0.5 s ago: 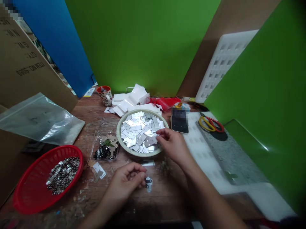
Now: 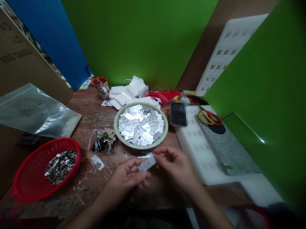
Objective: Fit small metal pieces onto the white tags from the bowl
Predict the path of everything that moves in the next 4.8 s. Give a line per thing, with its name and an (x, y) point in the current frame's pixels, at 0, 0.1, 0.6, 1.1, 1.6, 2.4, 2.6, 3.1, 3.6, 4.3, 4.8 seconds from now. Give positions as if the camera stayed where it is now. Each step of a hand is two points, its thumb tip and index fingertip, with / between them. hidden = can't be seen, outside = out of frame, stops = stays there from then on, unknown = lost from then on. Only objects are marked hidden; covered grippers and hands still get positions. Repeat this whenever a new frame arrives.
white rectangular tag: (147, 163) (139, 179) (106, 176) (124, 173) (131, 175) (149, 177) (161, 178) (162, 177) (163, 180) (173, 184) (201, 183)
small white foam pad: (262, 190) (262, 190) (262, 190) (262, 190) (262, 190) (262, 190) (262, 190) (262, 190) (262, 190) (262, 190) (266, 196)
left hand: (147, 172)/(147, 171) (140, 180)/(139, 187) (107, 178)/(108, 176) (125, 177)/(128, 174) (131, 182)/(136, 177) (148, 182)/(149, 183) (161, 181)/(158, 185) (164, 177)/(160, 182) (167, 180)/(158, 186) (179, 184)/(170, 188) (205, 180)/(196, 180)
right hand: (154, 156)/(153, 154) (144, 168)/(143, 167) (124, 165)/(122, 165) (130, 173)/(127, 175) (135, 173)/(135, 174) (151, 179)/(148, 177) (160, 178)/(160, 180) (171, 176)/(170, 180) (276, 212)/(257, 219) (259, 195)/(263, 205) (261, 191)/(267, 205)

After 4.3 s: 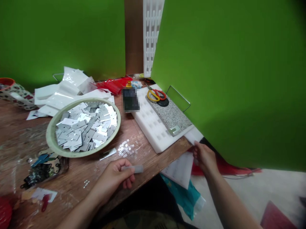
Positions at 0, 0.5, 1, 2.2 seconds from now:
white rectangular tag: (133, 169) (154, 155) (159, 153) (168, 160)
small white foam pad: (195, 136) (197, 139) (197, 157) (187, 146)
left hand: (137, 167)/(132, 173) (155, 152)/(151, 154) (161, 148)/(156, 153) (167, 157)/(163, 159)
right hand: (193, 141)/(196, 145) (193, 138)/(197, 145) (197, 157)/(198, 158) (190, 145)/(191, 147)

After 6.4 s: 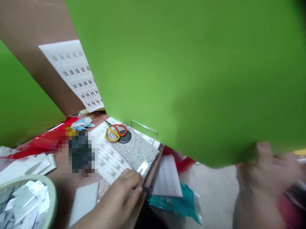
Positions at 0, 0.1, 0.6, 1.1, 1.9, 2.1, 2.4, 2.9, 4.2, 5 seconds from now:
white rectangular tag: (146, 190) hidden hidden hidden hidden hidden (160, 189) (163, 161) (174, 153) (239, 170)
large green board: (191, 80) (192, 77) (199, 74) (197, 78) (187, 95) (187, 95) (187, 95) (187, 95) (187, 95) (204, 87)
white slotted foam tray: (109, 160) (109, 160) (109, 160) (109, 160) (109, 160) (109, 160) (109, 160) (109, 160) (117, 165) (116, 163)
left hand: (141, 187)/(142, 196) (145, 197)/(149, 207) (150, 183)/(158, 188) (154, 201)/(158, 202) (152, 198)/(158, 197) (152, 195)/(157, 194) (157, 188)/(158, 194) (161, 185)/(158, 182) (141, 190)/(142, 178) (142, 177)/(139, 177)
right hand: (255, 141)/(266, 141) (257, 140)/(270, 138) (258, 142)/(269, 139) (273, 151)/outside (157, 161)/(155, 153) (157, 160)/(154, 152) (162, 173)/(158, 173) (165, 163)/(164, 165) (175, 153)/(174, 158) (240, 172)/(236, 169)

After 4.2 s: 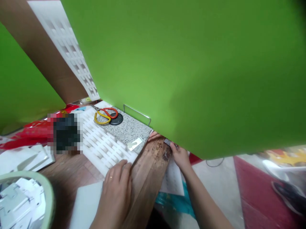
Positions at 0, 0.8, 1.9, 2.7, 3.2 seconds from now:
white rectangular tag: (169, 143) (239, 156) (234, 149) (233, 147) hidden
large green board: (189, 76) (204, 63) (192, 70) (190, 68) (181, 75)
white slotted foam tray: (103, 148) (102, 145) (103, 144) (100, 143) (106, 153)
left hand: (128, 175)/(131, 163) (131, 162)/(127, 162) (131, 163)/(129, 167) (129, 162)/(129, 164) (102, 136)/(102, 137)
right hand: (170, 143)/(169, 148) (241, 157)/(236, 156) (235, 150)/(234, 149) (231, 150)/(234, 149) unknown

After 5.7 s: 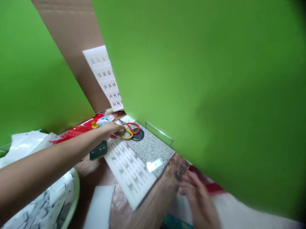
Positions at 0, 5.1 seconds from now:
left hand: (126, 127)/(125, 128) (132, 215)/(139, 189)

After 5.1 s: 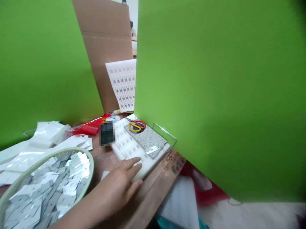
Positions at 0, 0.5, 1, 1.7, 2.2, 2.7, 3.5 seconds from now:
small white foam pad: (105, 176) (103, 195) (93, 205) stops
left hand: (139, 181)/(143, 167) (100, 223)/(107, 212) outside/(48, 227) (51, 224)/(60, 218) outside outside outside

